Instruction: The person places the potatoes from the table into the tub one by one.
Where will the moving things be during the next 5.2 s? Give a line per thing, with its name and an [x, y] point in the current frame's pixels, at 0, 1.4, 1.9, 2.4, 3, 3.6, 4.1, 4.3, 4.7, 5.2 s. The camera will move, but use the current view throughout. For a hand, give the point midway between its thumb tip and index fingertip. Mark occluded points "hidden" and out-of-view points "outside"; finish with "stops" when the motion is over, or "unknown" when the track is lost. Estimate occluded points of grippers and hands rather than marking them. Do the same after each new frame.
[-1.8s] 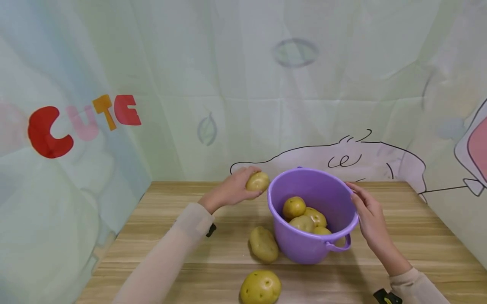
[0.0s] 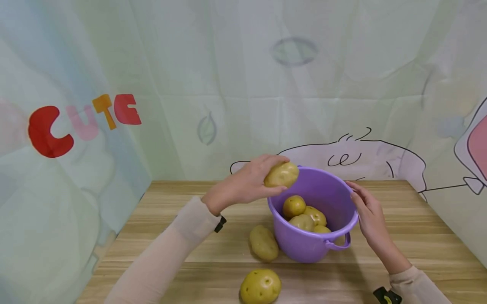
smooth tan oval potato: [282, 176] [295, 196] [317, 207] stops
left hand: [278, 173] [290, 188] [288, 185] [284, 183] [276, 178] [262, 174] [253, 178] [251, 183] [250, 195] [256, 215]

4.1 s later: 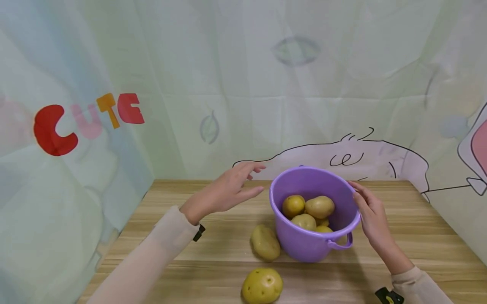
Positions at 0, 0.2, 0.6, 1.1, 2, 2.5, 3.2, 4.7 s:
large tan potato: [266, 242] [266, 242] [266, 242] [266, 242] [266, 242] [268, 244] [267, 244] [261, 233]
left hand: [255, 178] [253, 182] [252, 195] [259, 214] [264, 234] [264, 240] [262, 243] [256, 231]

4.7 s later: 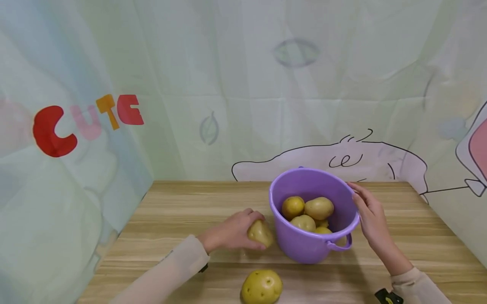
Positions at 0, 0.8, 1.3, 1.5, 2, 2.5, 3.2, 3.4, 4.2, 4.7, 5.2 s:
large tan potato: [260, 234] [252, 223] [247, 214] [247, 210] [248, 207] [253, 196] [267, 186] [273, 185] [291, 194] [293, 199] [287, 209]
left hand: [255, 232] [248, 221] [245, 211] [244, 209] [246, 206] [251, 196] [263, 185] [269, 185] [287, 193] [290, 197] [286, 193]

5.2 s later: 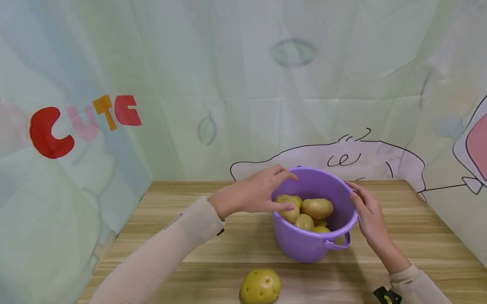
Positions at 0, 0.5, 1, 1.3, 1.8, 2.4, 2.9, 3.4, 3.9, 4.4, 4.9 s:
left hand: [285, 193] [281, 191] [272, 189] [265, 189] [255, 197] [252, 220] [257, 241] [263, 267] [265, 285] [267, 289] [267, 290]

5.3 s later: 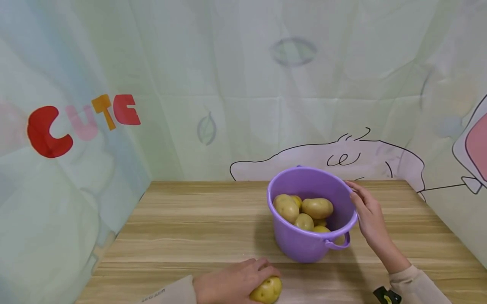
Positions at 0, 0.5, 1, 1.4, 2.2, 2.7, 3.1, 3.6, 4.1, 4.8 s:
yellow potato with dark spots: [265, 289] [261, 283] [255, 272] [251, 260] [243, 233] [242, 218] [248, 209] [268, 202] [292, 195] [313, 202]
left hand: [266, 290] [260, 281] [255, 271] [251, 260] [242, 233] [242, 217] [250, 208] [267, 201] [291, 196] [311, 200]

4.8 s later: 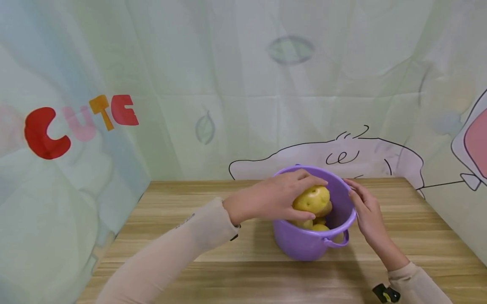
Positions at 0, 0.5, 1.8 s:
smooth tan oval potato: [316, 206] [316, 206] [310, 195]
yellow potato with dark spots: [311, 200] [325, 218] [325, 218]
left hand: [309, 199] [316, 197] [296, 194]

